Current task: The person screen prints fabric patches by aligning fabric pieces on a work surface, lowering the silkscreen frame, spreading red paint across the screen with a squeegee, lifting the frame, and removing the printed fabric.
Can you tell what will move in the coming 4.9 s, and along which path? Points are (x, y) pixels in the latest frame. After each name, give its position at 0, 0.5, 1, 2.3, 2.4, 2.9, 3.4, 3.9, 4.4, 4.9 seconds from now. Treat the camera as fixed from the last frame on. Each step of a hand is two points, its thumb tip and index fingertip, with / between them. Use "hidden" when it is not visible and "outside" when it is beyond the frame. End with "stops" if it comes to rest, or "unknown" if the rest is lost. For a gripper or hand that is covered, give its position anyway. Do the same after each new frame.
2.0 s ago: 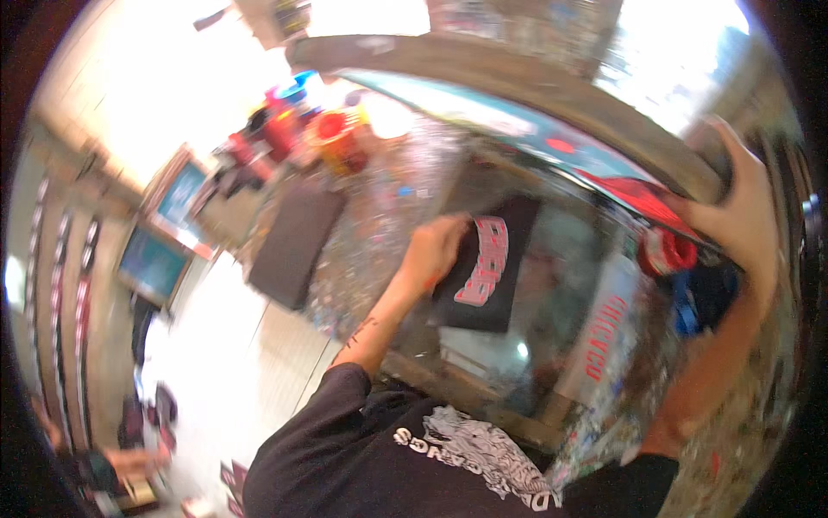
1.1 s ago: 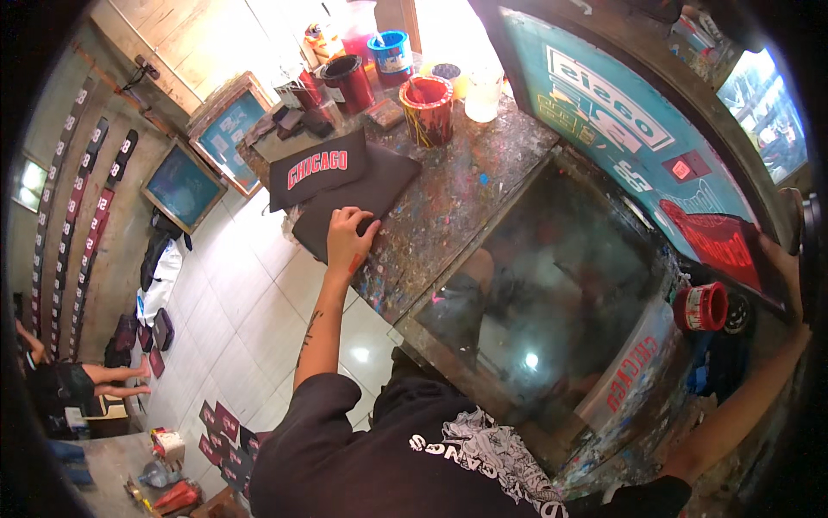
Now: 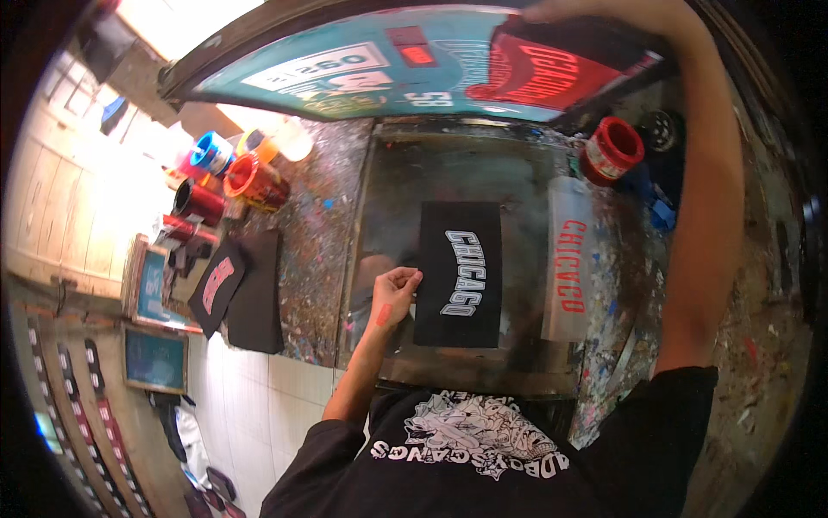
wooden silkscreen frame with teal mesh: (414, 62) (439, 57) (426, 52) (433, 47) stops
clear film with red CHICAGO lettering: (568, 263) (568, 263) (542, 256) (517, 267) (517, 267) (517, 267) (517, 267) (517, 267) (517, 267) (529, 262)
black CHICAGO fabric patch: (459, 273) (491, 271) (488, 266) (500, 271) (500, 271) (501, 271) (501, 271) (501, 270) (501, 270) (489, 254)
left hand: (420, 272)/(422, 273) (454, 269)/(447, 267) (541, 325)/(554, 297) (449, 322)/(456, 281) stops
right hand: (531, 14)/outside (529, 20)/(566, 5) (522, 11)/outside (515, 27)/(510, 11) (515, 27)/(510, 11) (518, 31)/(512, 10) (522, 33)/(512, 8) (527, 37)/(515, 7) (529, 39)/(516, 5) (538, 43)/(525, 1)

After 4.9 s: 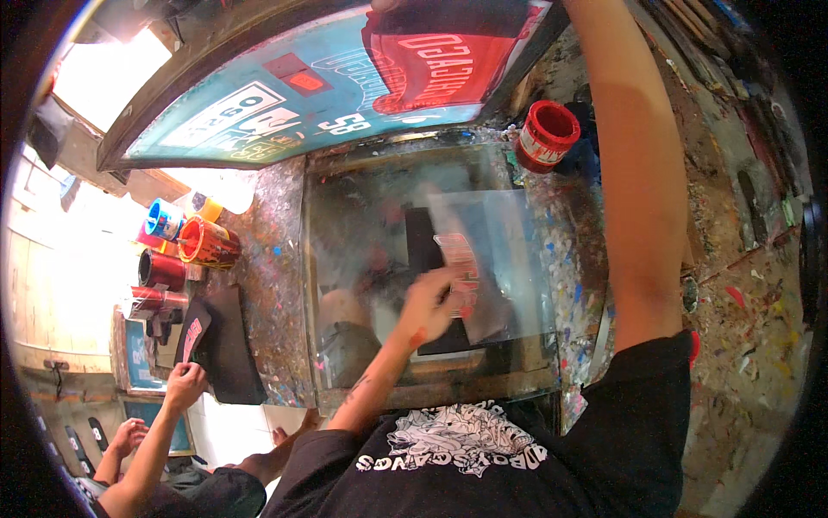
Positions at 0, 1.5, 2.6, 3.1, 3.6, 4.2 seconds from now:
wooden silkscreen frame with teal mesh: (323, 83) (379, 262) (331, 172) (301, 129) (297, 126) (321, 102)
small wooden squeegee: hidden (442, 246) (447, 81) hidden hidden hidden
black CHICAGO fabric patch: (437, 265) hidden (454, 277) (233, 321) (216, 365) (216, 365)
left hand: (461, 292)/(464, 273) (413, 374)/(395, 360) (423, 237)/(414, 220) (214, 349)/(214, 349) (388, 316)/(370, 323) (421, 346)/(414, 296)
right hand: (419, 50)/(409, 5) (443, 249)/(444, 239) (462, 175)/(444, 68) (467, 55)/outside (433, 43)/(445, 34) (379, 28)/(442, 2)

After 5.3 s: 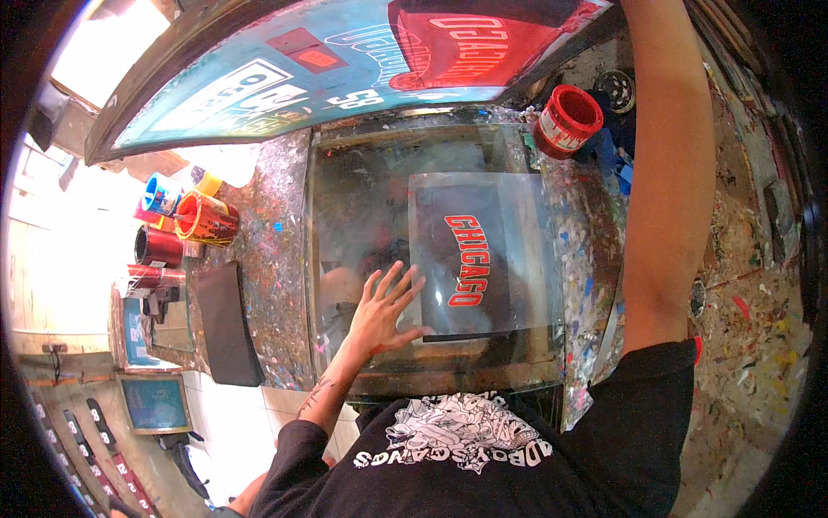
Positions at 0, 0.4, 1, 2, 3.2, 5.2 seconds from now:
wooden silkscreen frame with teal mesh: (339, 62) (338, 62) (327, 67) (384, 246) (389, 239) hidden
small wooden squeegee: hidden hidden hidden (456, 262) (465, 195) hidden
clear film with red CHICAGO lettering: (481, 255) (481, 255) (505, 243) (481, 266) stops
black CHICAGO fabric patch: (466, 263) (461, 259) (454, 253) hidden hidden (227, 320)
right hand: (418, 8)/outside (419, 16)/outside (420, 28)/outside (459, 261)/(459, 251) (463, 208)/(465, 193) unknown

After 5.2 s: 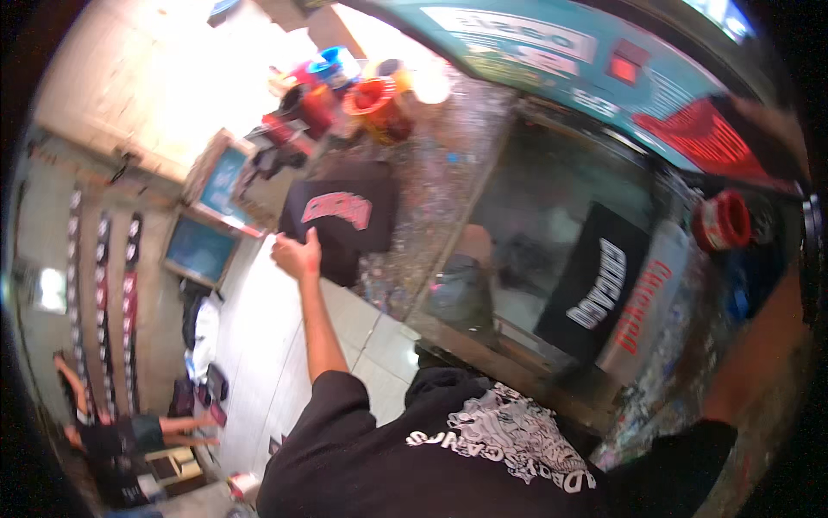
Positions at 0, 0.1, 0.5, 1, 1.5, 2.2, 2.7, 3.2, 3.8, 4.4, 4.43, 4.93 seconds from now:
wooden silkscreen frame with teal mesh: hidden hidden (631, 76) hidden hidden hidden (633, 68) (552, 227) (537, 230) (535, 225) (536, 225) (562, 217)
small wooden squeegee: hidden hidden hidden hidden hidden hidden hidden (591, 326) (611, 223) (573, 325) (570, 332) (611, 331)
clear film with red CHICAGO lettering: (646, 304) (646, 304) (646, 304) (646, 304) (646, 304) (646, 304) (640, 286) (701, 309) stops
left hand: (304, 229)/(282, 232) (337, 232)/(313, 227) (526, 324)/(547, 280) (525, 324)/(544, 279) (525, 324)/(545, 280) (521, 322)/(544, 279) (592, 319)/(609, 299) (496, 332)/(497, 304) (488, 335)/(492, 310) (488, 336)/(492, 312) (488, 335)/(492, 312) (503, 320)/(502, 283)

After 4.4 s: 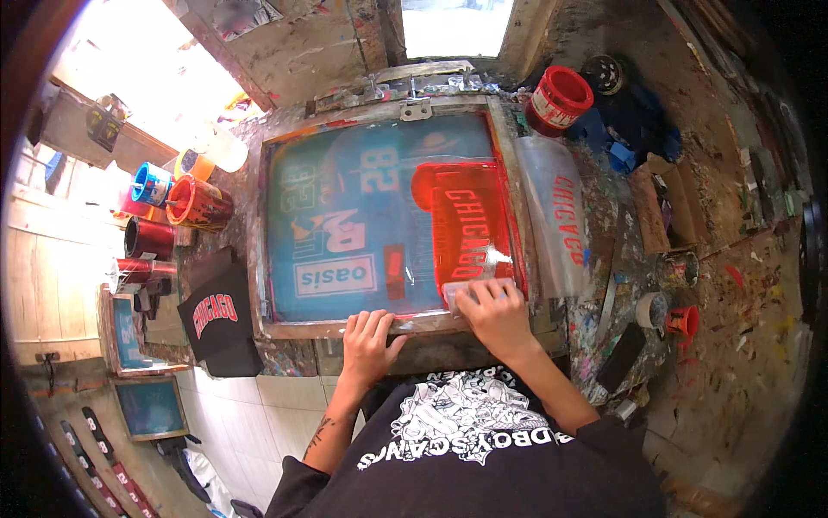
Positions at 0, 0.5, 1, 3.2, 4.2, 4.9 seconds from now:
wooden silkscreen frame with teal mesh: (386, 218) (385, 206) (356, 58) hidden (350, 30) (356, 18)
small wooden squeegee: (471, 293) (497, 279) hidden hidden hidden hidden
black CHICAGO fabric patch: hidden hidden (463, 236) (187, 321) (187, 321) hidden
black CHICAGO fabric patch: hidden hidden hidden (225, 343) (422, 261) (450, 237)
left hand: (403, 338)/(392, 318) (393, 327)/(368, 297) (426, 197)/(422, 173) (241, 323)/(240, 322) (381, 276)/(377, 274) (412, 243)/(403, 238)
right hand: (466, 299)/(465, 293) (475, 322)/(481, 269) (472, 62)/outside unknown

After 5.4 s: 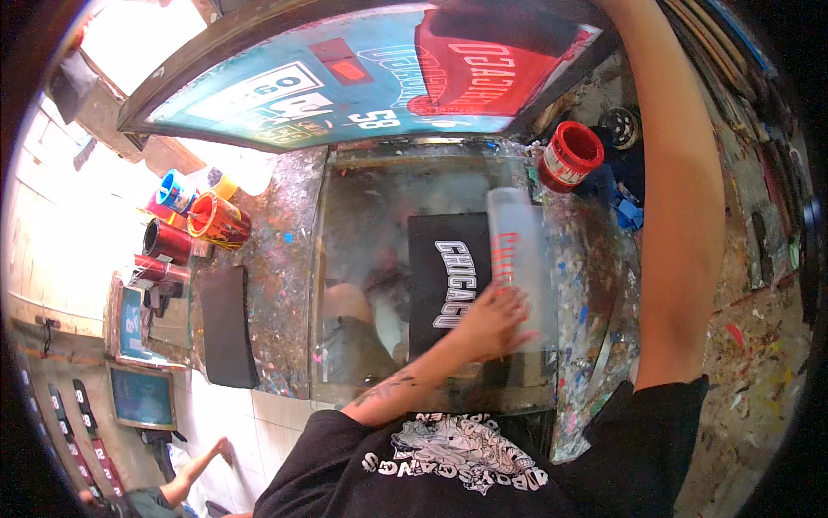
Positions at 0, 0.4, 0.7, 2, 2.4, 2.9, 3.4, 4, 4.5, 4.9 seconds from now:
wooden silkscreen frame with teal mesh: (356, 75) (380, 69) (387, 70) (379, 75) (379, 73) (378, 75) (375, 75) (374, 74) (401, 236) (400, 259)
small wooden squeegee: hidden hidden hidden hidden hidden hidden hidden hidden (493, 298) (480, 345)
clear film with red CHICAGO lettering: (517, 265) (483, 280) (483, 280) (483, 280) (483, 280) (483, 280) (483, 280) (482, 279) (606, 265) (606, 265)
left hand: (525, 334)/(524, 309) (406, 341)/(408, 304) (407, 342)/(409, 304) (419, 340)/(420, 296) (418, 338)/(418, 296) (419, 340)/(419, 301) (421, 339)/(419, 298) (423, 316)/(426, 286) (422, 368)/(372, 311) (409, 371)/(389, 358)
right hand: (442, 14)/outside outside outside outside outside (436, 1)/outside (437, 10)/outside (440, 10)/outside (464, 321)/(486, 264) (479, 364)/(501, 330)

